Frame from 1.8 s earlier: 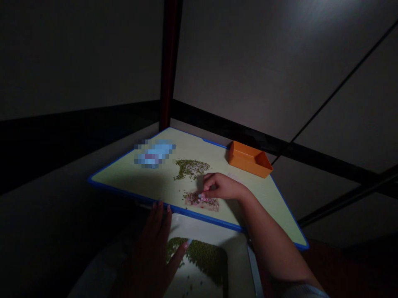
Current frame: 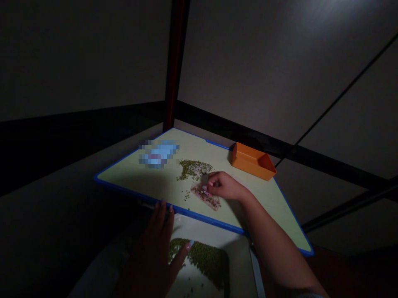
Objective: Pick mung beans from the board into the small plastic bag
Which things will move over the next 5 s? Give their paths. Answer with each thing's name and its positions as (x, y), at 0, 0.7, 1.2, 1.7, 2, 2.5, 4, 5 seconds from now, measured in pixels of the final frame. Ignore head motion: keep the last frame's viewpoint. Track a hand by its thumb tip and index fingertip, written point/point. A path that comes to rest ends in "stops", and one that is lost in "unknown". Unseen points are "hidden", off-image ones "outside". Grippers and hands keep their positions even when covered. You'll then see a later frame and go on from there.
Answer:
pink transparent protractor: (206, 196) (196, 190) (198, 191) (204, 200) (206, 200) (206, 206) (205, 202) (204, 197)
left hand: (184, 242)/(173, 209) (185, 242)/(173, 209) (178, 240)/(168, 208) (168, 237)/(156, 204) (167, 239)/(157, 204) (168, 237)/(158, 202) (171, 238)/(160, 204) (171, 238)/(161, 204)
right hand: (208, 190)/(213, 195) (197, 184)/(204, 188) (199, 185)/(208, 190) (201, 196)/(209, 199) (204, 197)/(212, 199) (204, 201)/(213, 202) (202, 198)/(210, 200) (204, 190)/(213, 195)

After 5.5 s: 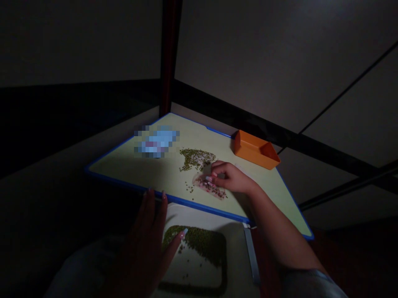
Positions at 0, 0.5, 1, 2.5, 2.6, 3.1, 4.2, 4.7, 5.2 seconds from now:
pink transparent protractor: (209, 186) (213, 192) (217, 191) (210, 191) (210, 191) (208, 196) (206, 191) stops
right hand: (209, 180)/(220, 185) (210, 186)/(219, 190) (213, 184)/(225, 187) (209, 186)/(218, 190) (209, 186)/(218, 190) (207, 192)/(216, 194) (205, 182)/(215, 190) (203, 183)/(214, 191) (202, 183)/(212, 191)

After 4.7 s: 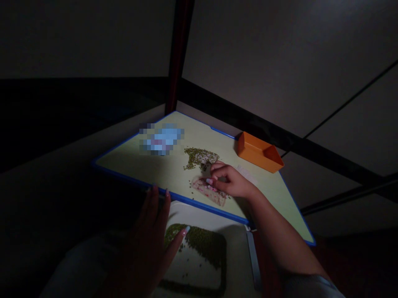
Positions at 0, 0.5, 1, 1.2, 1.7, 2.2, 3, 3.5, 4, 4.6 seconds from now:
right hand: (207, 182)/(217, 191) (206, 182)/(215, 191) (207, 180)/(219, 187) (207, 183)/(216, 190) (206, 180)/(219, 187) (206, 177)/(216, 184) (204, 176)/(215, 183) (204, 183)/(215, 188) (207, 190)/(216, 193) (205, 178)/(215, 186)

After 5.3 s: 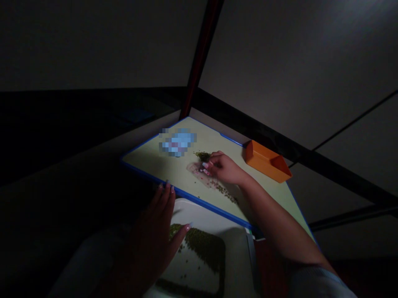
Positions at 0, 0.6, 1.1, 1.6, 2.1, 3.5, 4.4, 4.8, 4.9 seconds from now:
pink transparent protractor: (200, 174) (211, 191) (210, 182) (205, 181) (208, 187) (216, 191) (206, 188) (229, 190) (233, 192)
right hand: (203, 167)/(212, 175) (209, 185)/(217, 190) (210, 176)/(215, 181) (204, 177)/(212, 180) (207, 182)/(214, 185) (214, 187)/(223, 189) (205, 181)/(213, 187) (231, 183)/(236, 188) (236, 184)/(240, 189)

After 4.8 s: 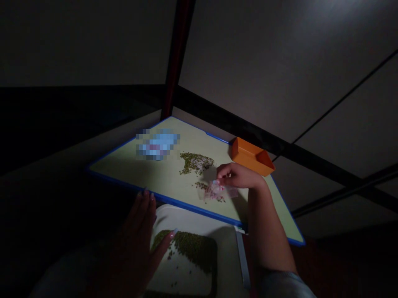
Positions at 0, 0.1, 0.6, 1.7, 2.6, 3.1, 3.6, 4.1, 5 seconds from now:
pink transparent protractor: (215, 191) (219, 193) (215, 197) (215, 197) (213, 196) (232, 187) (236, 189) (237, 195) (244, 205)
left hand: (170, 233)/(156, 199) (171, 233)/(156, 199) (171, 232)/(157, 198) (178, 231)/(163, 197) (180, 232)/(167, 197) (180, 230)/(172, 197) (185, 233)/(178, 200) (187, 234)/(177, 201) (189, 234)/(177, 200)
right hand: (215, 184)/(222, 188) (222, 184)/(226, 189) (219, 189)/(223, 193) (214, 188)/(222, 192) (210, 187)/(220, 191) (231, 179)/(236, 185) (236, 183)/(243, 189) (236, 189)/(240, 194) (242, 197)/(248, 201)

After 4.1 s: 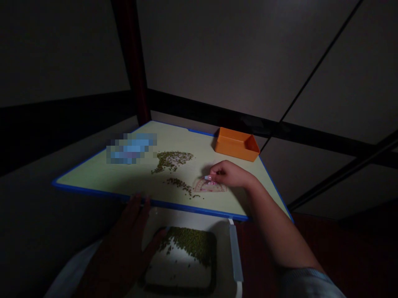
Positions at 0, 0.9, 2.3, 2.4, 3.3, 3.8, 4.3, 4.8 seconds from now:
pink transparent protractor: (210, 185) (216, 194) (214, 188) stops
right hand: (207, 179)/(215, 184) (213, 187)/(222, 189) (215, 181)/(219, 185) stops

